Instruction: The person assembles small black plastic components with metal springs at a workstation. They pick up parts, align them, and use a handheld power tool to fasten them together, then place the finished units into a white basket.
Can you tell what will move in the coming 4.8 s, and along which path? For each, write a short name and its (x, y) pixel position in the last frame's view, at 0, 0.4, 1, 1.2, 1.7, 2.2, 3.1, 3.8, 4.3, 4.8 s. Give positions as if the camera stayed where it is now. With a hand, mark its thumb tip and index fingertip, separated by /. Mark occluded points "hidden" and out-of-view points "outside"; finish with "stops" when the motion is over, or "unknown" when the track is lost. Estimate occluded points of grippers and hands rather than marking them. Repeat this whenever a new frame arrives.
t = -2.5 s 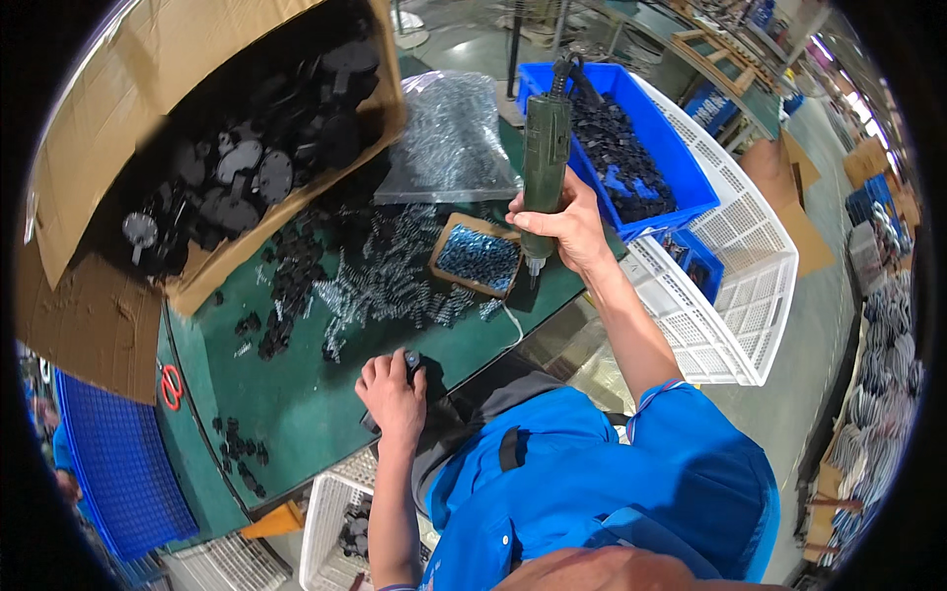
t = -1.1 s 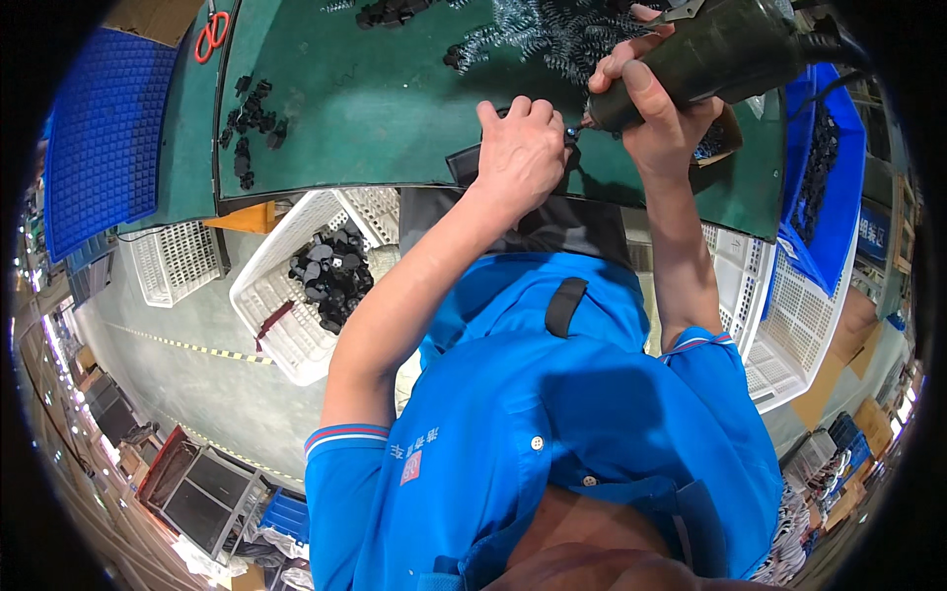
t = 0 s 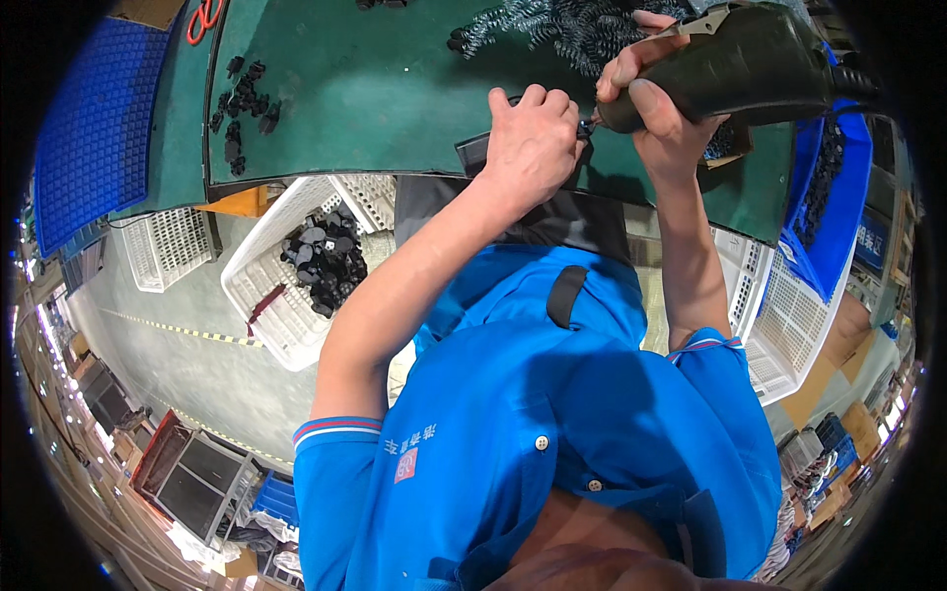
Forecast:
dark green electric screwdriver: (718, 74) (714, 75) (781, 136) (781, 153) stops
black plastic housing: (511, 143) (511, 138) (527, 169) (523, 169) (511, 195) (494, 182) (276, 263) hidden hidden hidden
black plastic housing: hidden hidden hidden hidden hidden hidden hidden hidden outside (548, 124)
left hand: (574, 146)/(568, 118) (573, 150)/(567, 126) (543, 137)/(558, 124) (545, 173)/(535, 128) (526, 194)/(519, 156) (503, 182)/(498, 139) (286, 244)/(260, 228) unknown
right hand: (636, 93)/(648, 20) (623, 106)/(625, 24) (780, 158)/(796, 152) (634, 137)/(646, 151) (525, 146)/(508, 174) (505, 145)/(526, 174) (715, 117)/(716, 115) (702, 115)/(708, 106) (719, 101)/(719, 99) (761, 240)/(764, 247)

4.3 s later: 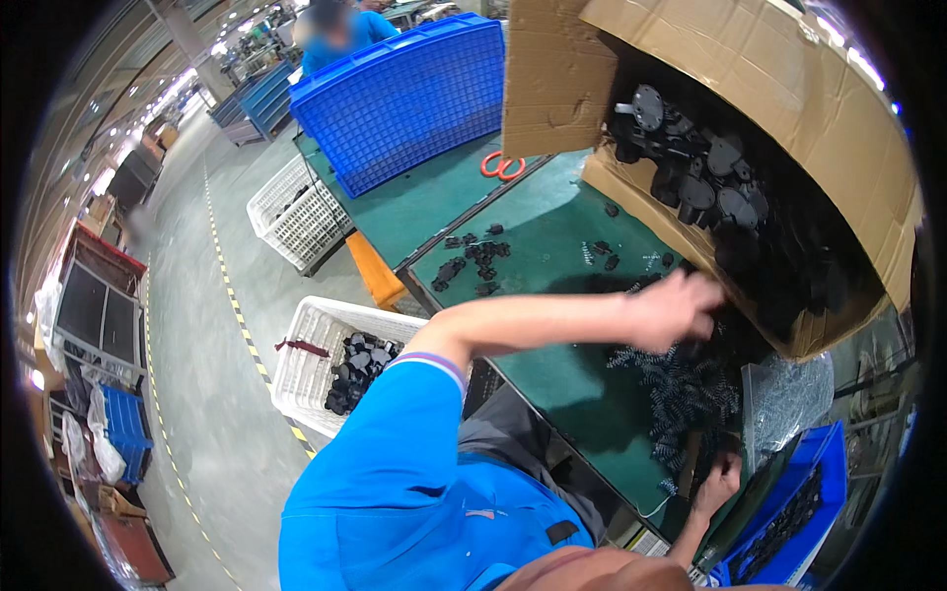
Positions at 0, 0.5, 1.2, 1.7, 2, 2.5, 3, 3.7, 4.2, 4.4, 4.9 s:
black plastic housing: (698, 325) (613, 431) (610, 420) stops
small black plastic button: hidden hidden hidden hidden hidden (575, 280) (565, 327) (569, 333) (572, 337) (574, 343) (580, 358)
small metal coil spring: hidden hidden hidden hidden hidden hidden hidden (633, 293) (651, 372) (661, 404) (650, 404)
left hand: (673, 335)/(695, 333) (603, 432)/(644, 431) (617, 416)/(626, 404) (614, 418)/(624, 407) (599, 390)/(615, 366) (571, 294)/(572, 273) (563, 334)/(569, 320) (598, 325)/(597, 293) (639, 333)/(627, 354) (596, 330)/(584, 302) (581, 368)/(587, 352)
right hand: (723, 458)/(724, 457) (700, 570)/(701, 576) (692, 568)/(695, 580) (701, 566)/(693, 581) (701, 569)/(697, 585) (654, 351)/(663, 350) (658, 269)/(656, 269) (636, 305)/(643, 303) (660, 384)/(666, 381) (665, 411)/(676, 407) (650, 413)/(665, 394)

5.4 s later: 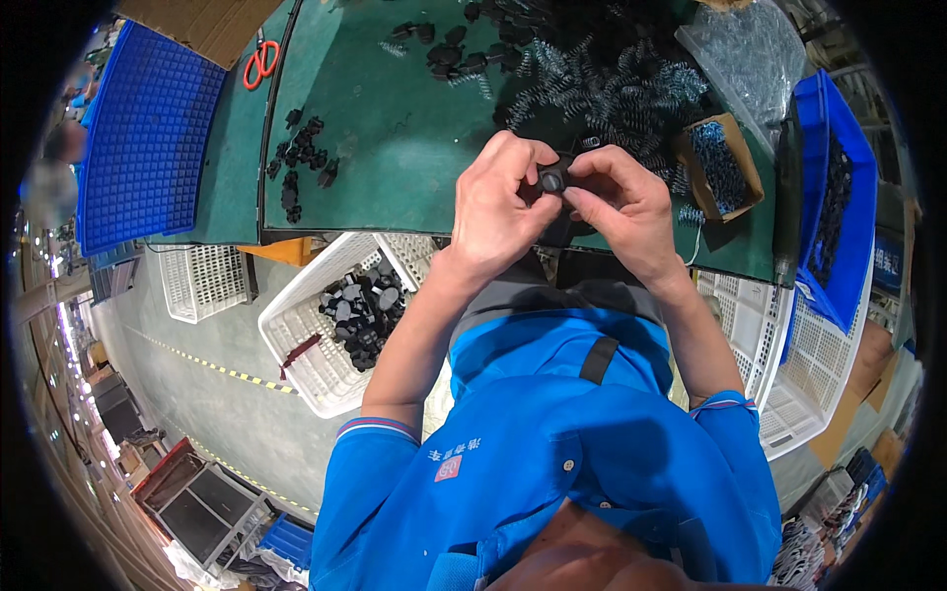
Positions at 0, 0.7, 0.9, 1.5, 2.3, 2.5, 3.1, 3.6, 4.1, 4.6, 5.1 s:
dark green electric screwdriver: (789, 199) (789, 199) (789, 199) (789, 199) (789, 199) (789, 199) (789, 199) (793, 183) (762, 161) (740, 142) (739, 178)
black plastic housing: (565, 219) (580, 198) (579, 194) (576, 231) (582, 224) (561, 215) (548, 212) stops
small black plastic button: (552, 179) (612, 145) (606, 145) (594, 187) hidden hidden hidden hidden hidden hidden hidden
left hand: (547, 194)/(548, 164) (585, 169)/(556, 138) (584, 173)/(556, 149) (559, 195)/(568, 173) (588, 223)/(606, 181) (590, 221)/(596, 182) (584, 219)/(587, 193) (597, 216)/(599, 191) (597, 217)/(598, 192) (601, 218)/(600, 195) (602, 217)/(597, 199)
right hand: (566, 201)/(574, 176) (614, 146)/(618, 136) (601, 142)/(609, 131) (599, 197)/(604, 176) (613, 221)/(611, 206) (612, 220)/(609, 208) (713, 198)/(726, 182) (781, 201)/(790, 192) (765, 154)/(772, 91) (717, 139)/(724, 79) (669, 197)/(663, 118)

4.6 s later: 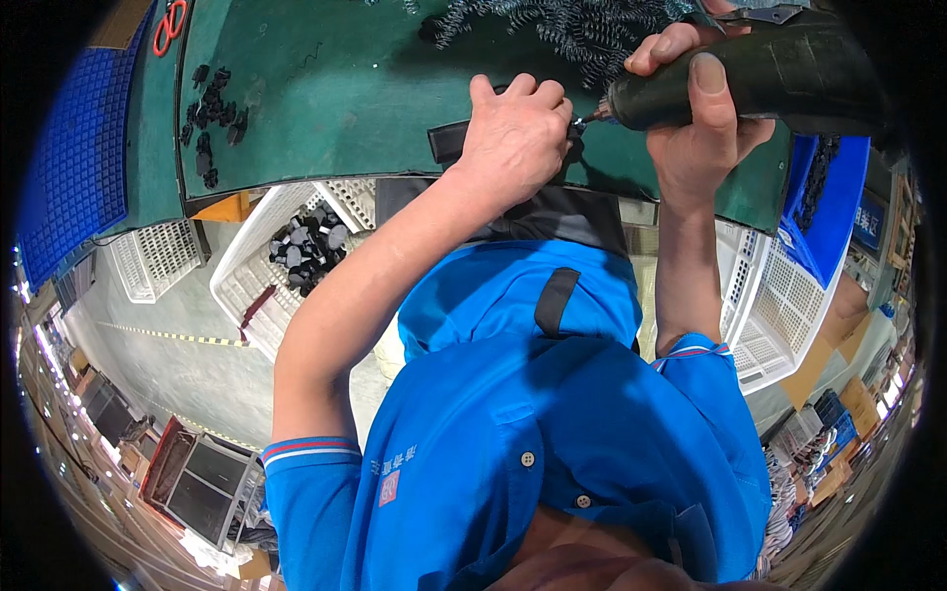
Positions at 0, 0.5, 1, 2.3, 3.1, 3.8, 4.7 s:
dark green electric screwdriver: (755, 77) (746, 121) (826, 144) (782, 131) stops
right hand: (731, 68)/outside (650, 133)/(645, 30) (799, 119)/(793, 85) (771, 190)/(773, 190) (750, 228)/(756, 224) outside (648, 76)/(654, 52)

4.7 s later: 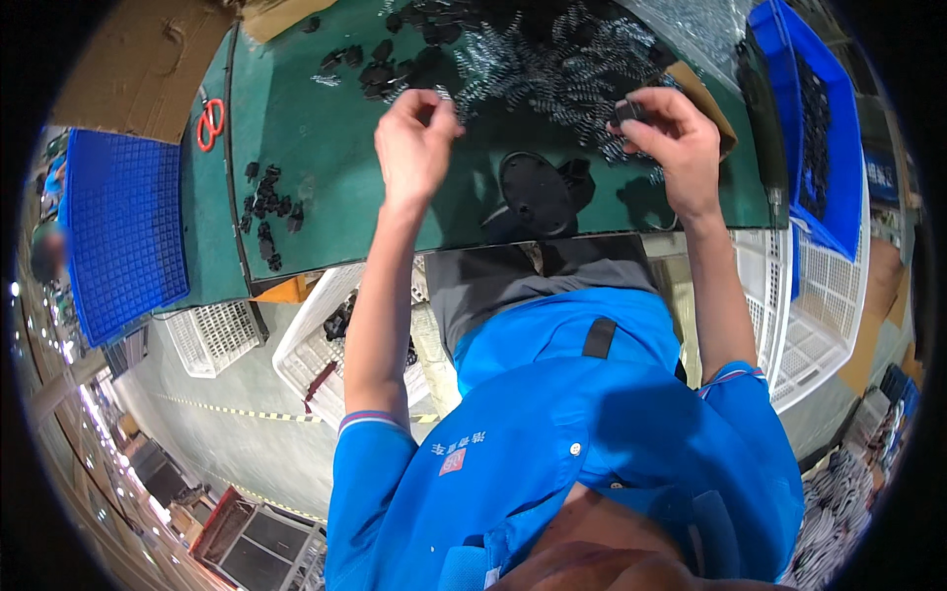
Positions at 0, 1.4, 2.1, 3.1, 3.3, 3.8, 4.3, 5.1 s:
dark green electric screwdriver: (761, 126) (761, 126) (761, 126) (761, 126) (761, 126) (761, 126) (756, 95) (721, 114)
black plastic housing: (536, 197) (536, 197) (572, 231) (522, 199) (521, 196) stops
small black plastic button: (627, 114) (562, 169) (578, 194) hidden hidden hidden hidden hidden
small metal coil spring: (447, 102) (539, 175) hidden hidden hidden hidden hidden hidden
left hand: (457, 105)/(454, 104) (534, 164)/(539, 168) (553, 200)/(560, 174) (556, 205)/(553, 168) (558, 203)/(557, 165) (560, 202)/(565, 164) (565, 195)/(565, 162) (571, 192)/(565, 164)
right hand: (623, 123)/(624, 99) (575, 173)/(577, 147) (584, 209)/(584, 180) (577, 190)/(569, 181) (578, 188)/(570, 177) (579, 210)/(575, 173) (741, 117)/(771, 101) (688, 111)/(692, 54)

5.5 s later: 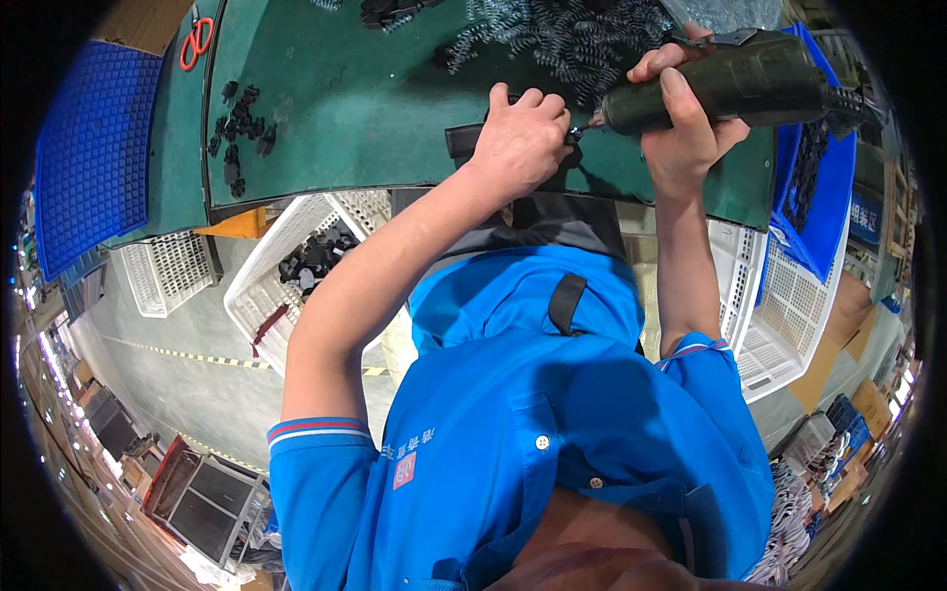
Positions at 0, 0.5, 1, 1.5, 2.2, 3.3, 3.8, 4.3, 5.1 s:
dark green electric screwdriver: (718, 89) (706, 104) (700, 90) (763, 100) (757, 133) stops
black plastic housing: (506, 133) (506, 136) (507, 134) (467, 157) hidden hidden hidden hidden hidden
black plastic housing: hidden hidden hidden hidden outside (516, 142) (503, 124) (494, 128) (494, 128)
left hand: (559, 152)/(559, 123) (564, 150)/(560, 125) (562, 152)/(561, 125) (513, 154)/(503, 125) outside (532, 94)/(521, 89) (514, 77)/(475, 88) (414, 81)/(405, 80) (449, 59)/(448, 52)
right hand: (674, 78)/(690, 26) (613, 102)/(654, 41) (624, 112)/(633, 29) (758, 135)/(774, 131) (686, 124)/(688, 107) (775, 235)/(776, 231) (747, 237)/(750, 237) (749, 237)/(752, 233) (574, 110)/(536, 81)

